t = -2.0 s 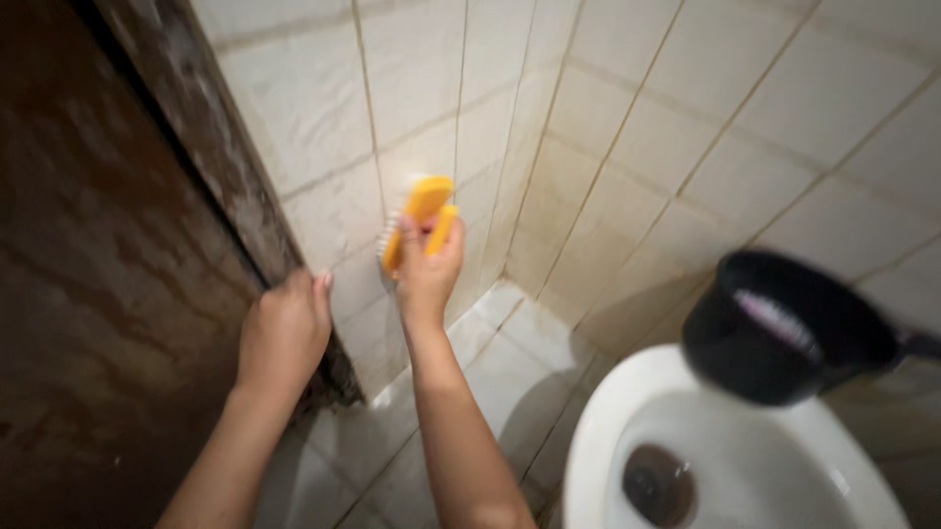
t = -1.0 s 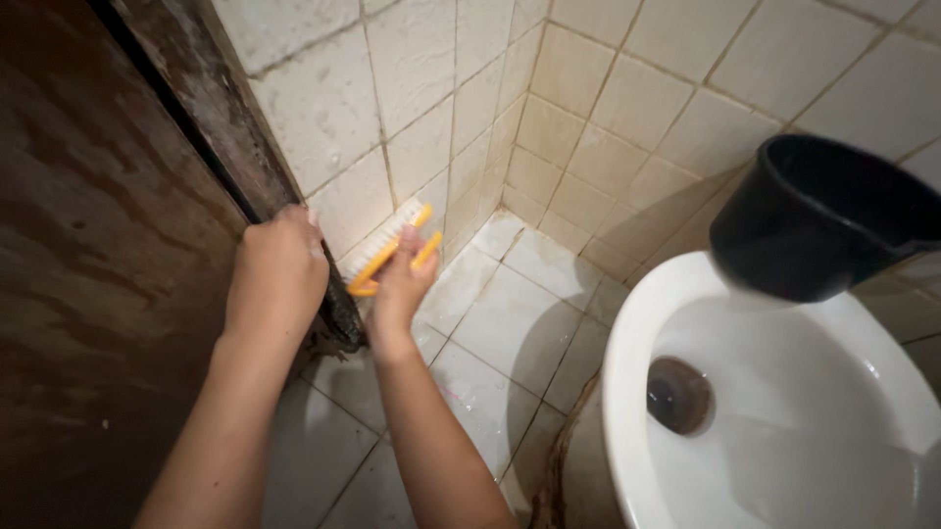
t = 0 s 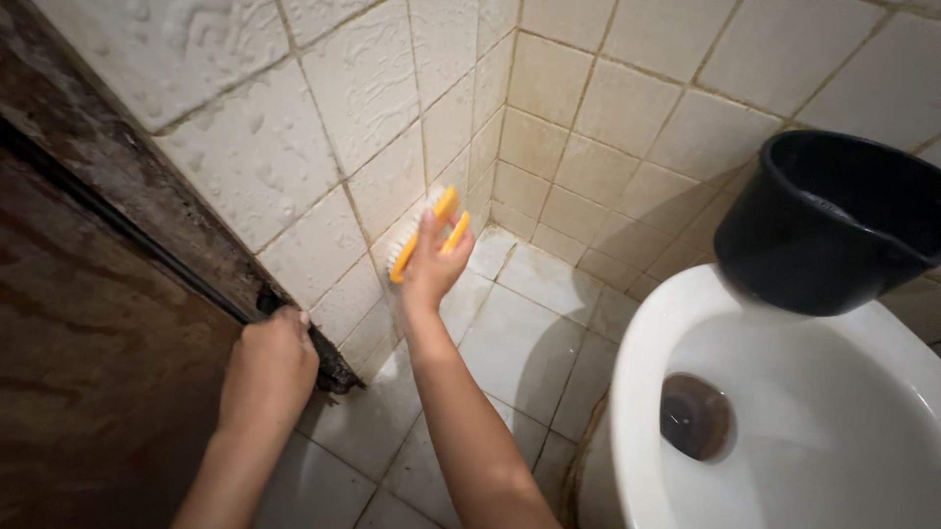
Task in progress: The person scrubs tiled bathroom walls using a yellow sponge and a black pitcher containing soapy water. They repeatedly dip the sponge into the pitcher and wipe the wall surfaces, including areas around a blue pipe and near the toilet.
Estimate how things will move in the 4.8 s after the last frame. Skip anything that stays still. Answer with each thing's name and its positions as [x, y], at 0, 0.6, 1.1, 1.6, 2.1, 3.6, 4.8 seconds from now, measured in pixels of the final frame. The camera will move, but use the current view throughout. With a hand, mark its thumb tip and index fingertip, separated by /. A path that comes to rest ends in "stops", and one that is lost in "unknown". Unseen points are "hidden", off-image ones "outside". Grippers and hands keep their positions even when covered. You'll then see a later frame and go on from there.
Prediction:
yellow scrub brush: [426, 231] [389, 180] [367, 153] [370, 210] [424, 291] [446, 192] outside
left hand: [305, 319]/[301, 331] [302, 315]/[301, 322] [295, 320]/[298, 324] [308, 314]/[305, 331] [293, 311]/[305, 288] [303, 302]/[312, 284] [526, 199]/[532, 202]
right hand: [432, 223]/[450, 227] [394, 169]/[409, 180] [347, 148]/[384, 157] [362, 203]/[396, 194] [432, 271]/[438, 276] [445, 169]/[455, 172] outside

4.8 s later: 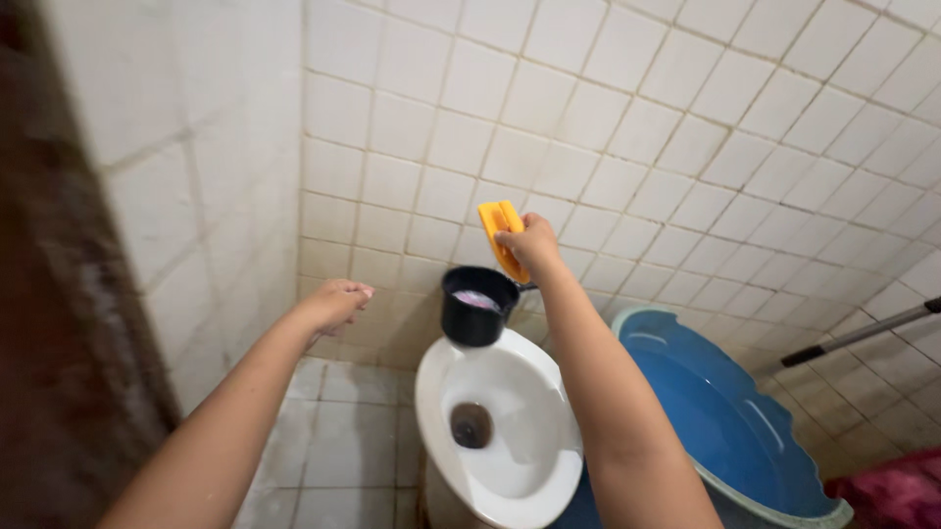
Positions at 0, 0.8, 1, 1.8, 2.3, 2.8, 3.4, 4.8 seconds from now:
yellow scrub brush: [503, 237] [481, 284] [453, 290] outside outside outside outside outside
black plastic pitcher with handle: [478, 304] [487, 280] [489, 245] outside outside outside outside outside
left hand: [369, 295]/[372, 296] [446, 289]/[444, 288] [437, 263]/[434, 260] [351, 50]/[325, 36] [318, 34]/[295, 20] [315, 32]/[292, 18] [313, 35]/[288, 19] [376, 19]/[357, 1]
right hand: [499, 236]/[512, 232] [496, 288]/[494, 278] [466, 290]/[461, 279] outside outside outside outside outside

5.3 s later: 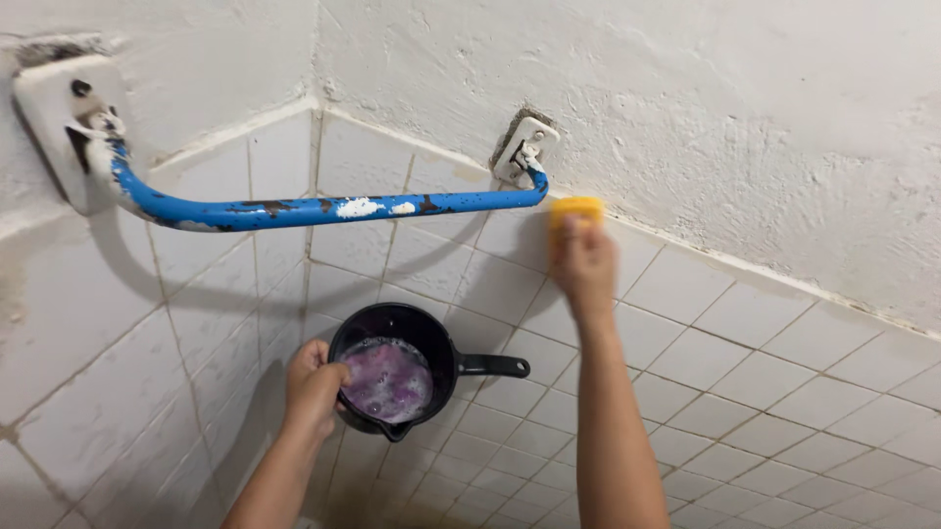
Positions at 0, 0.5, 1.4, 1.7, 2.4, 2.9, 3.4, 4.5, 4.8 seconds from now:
yellow scrub brush: [575, 219] [616, 236] [531, 308] [515, 320] [360, 272] [327, 210] [464, 241] [493, 374] [495, 414]
black plastic pitcher with handle: [391, 369] [399, 374] [400, 382] [413, 389] [386, 394] [343, 388] [357, 384] [483, 413] [521, 408]
left hand: [347, 372]/[330, 365] [354, 375]/[340, 368] [357, 392]/[342, 386] [372, 396]/[360, 388] [338, 404]/[325, 400] [299, 395]/[286, 390] [309, 388]/[294, 381] [442, 412]/[429, 404] [480, 416]/[465, 409]
right hand: [568, 217]/[555, 248] [634, 225]/[611, 250] [518, 314]/[533, 339] [503, 349]/[504, 341] [374, 296]/[375, 299] [308, 227]/[309, 212] [455, 252]/[451, 261] [499, 407]/[493, 385] [501, 440]/[492, 421]

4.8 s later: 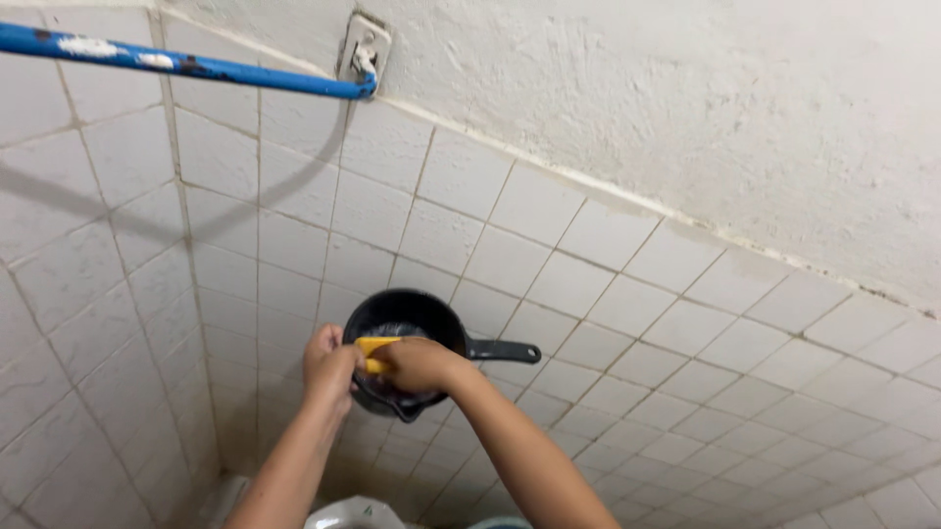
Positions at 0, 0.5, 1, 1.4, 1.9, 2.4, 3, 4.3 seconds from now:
yellow scrub brush: [376, 353] [412, 164] [468, 171] [519, 162] [488, 204] [449, 197] [422, 171] [320, 176]
black plastic pitcher with handle: [403, 347] [388, 334] [374, 341] [382, 342] [369, 347] [323, 342] [259, 348] [229, 336]
left hand: [360, 354]/[343, 347] [344, 338]/[331, 327] [333, 342]/[319, 331] [341, 341]/[326, 333] [328, 349]/[314, 341] [279, 347]/[262, 337] [210, 357]/[192, 348] [178, 344]/[159, 336]
right hand: [378, 377]/[375, 361] [397, 171]/[409, 188] [456, 180]/[463, 195] [503, 176]/[504, 194] [473, 219]/[481, 237] [432, 213]/[440, 226] [410, 169]/[409, 188] [304, 187]/[308, 206]

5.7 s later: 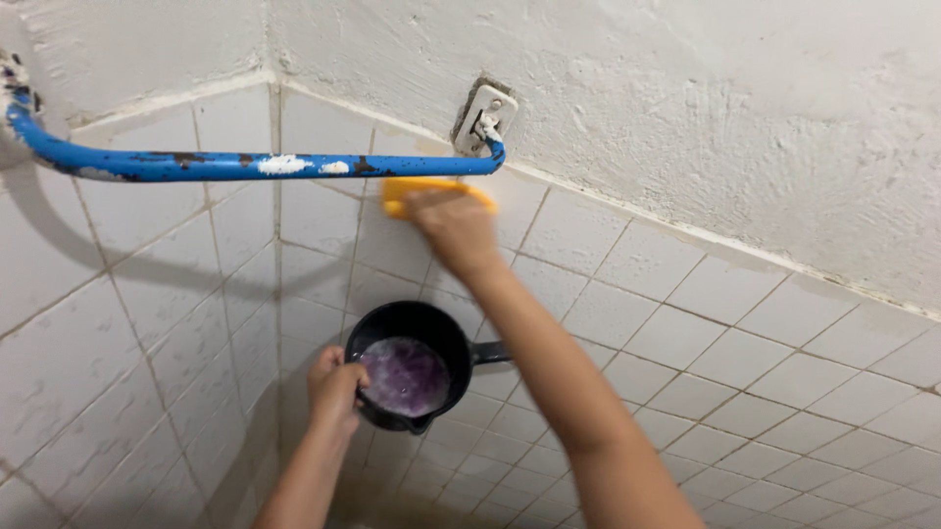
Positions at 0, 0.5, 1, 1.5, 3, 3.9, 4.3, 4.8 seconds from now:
yellow scrub brush: [426, 195] [599, 241] [345, 210] [306, 183] [626, 263] [571, 370] [677, 309] [649, 296]
black plastic pitcher with handle: [407, 364] [388, 369] [346, 386] [329, 381] [462, 394] [567, 414] [594, 413] [589, 417]
left hand: [363, 372]/[348, 365] [347, 379]/[330, 372] [302, 398]/[286, 392] [286, 393]/[268, 388] [420, 397]/[406, 386] [525, 403]/[512, 392] [550, 411]/[537, 399] [549, 421]/[537, 411]
right hand: [418, 207]/[419, 204] [576, 244]/[603, 262] [332, 216]/[330, 216] [305, 199]/[307, 193] [633, 267]/[651, 284] [591, 383]/[588, 375] [678, 318]/[685, 319] [657, 305]/[657, 303]

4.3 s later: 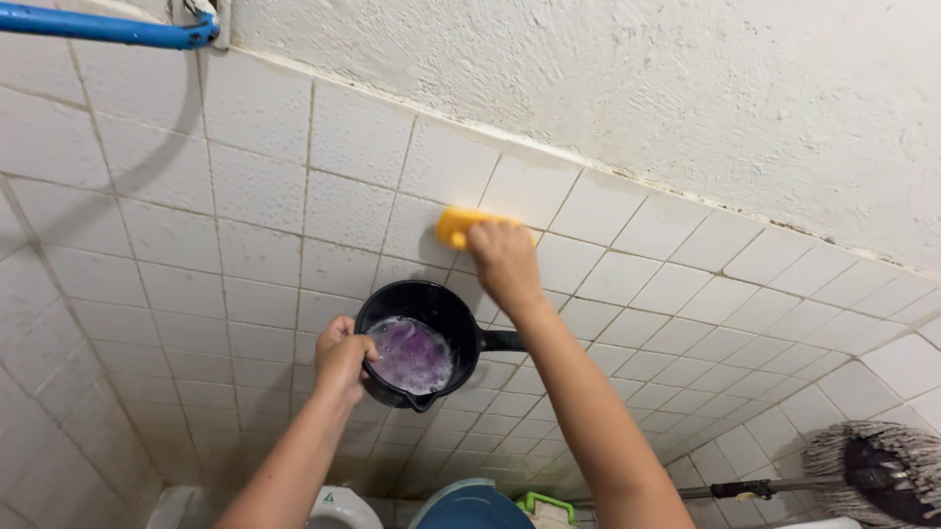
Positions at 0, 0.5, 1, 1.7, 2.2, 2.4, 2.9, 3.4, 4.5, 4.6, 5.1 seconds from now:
yellow scrub brush: [470, 229] [449, 219] [414, 235] [459, 266] [549, 266] [483, 305] [550, 233] [655, 193] [635, 295] [626, 290] [634, 298]
black plastic pitcher with handle: [416, 342] [415, 347] [386, 354] [385, 361] [431, 357] [455, 355] [495, 360] [478, 361] [453, 365] stops
left hand: [371, 347]/[355, 337] [374, 357]/[358, 349] [343, 360]/[327, 353] [343, 360]/[331, 348] [390, 359]/[376, 350] [416, 357]/[404, 349] [456, 361]/[445, 352] [438, 361]/[426, 353] [415, 369]/[405, 360] stops
right hand: [474, 237]/[478, 237] [459, 228]/[457, 225] [420, 248]/[417, 243] [463, 282]/[469, 284] [539, 280]/[556, 281] [496, 321]/[499, 303] [529, 254]/[558, 246] [627, 189]/[652, 193] [616, 289]/[635, 297] [598, 288]/[617, 293] [606, 299]/[626, 296]

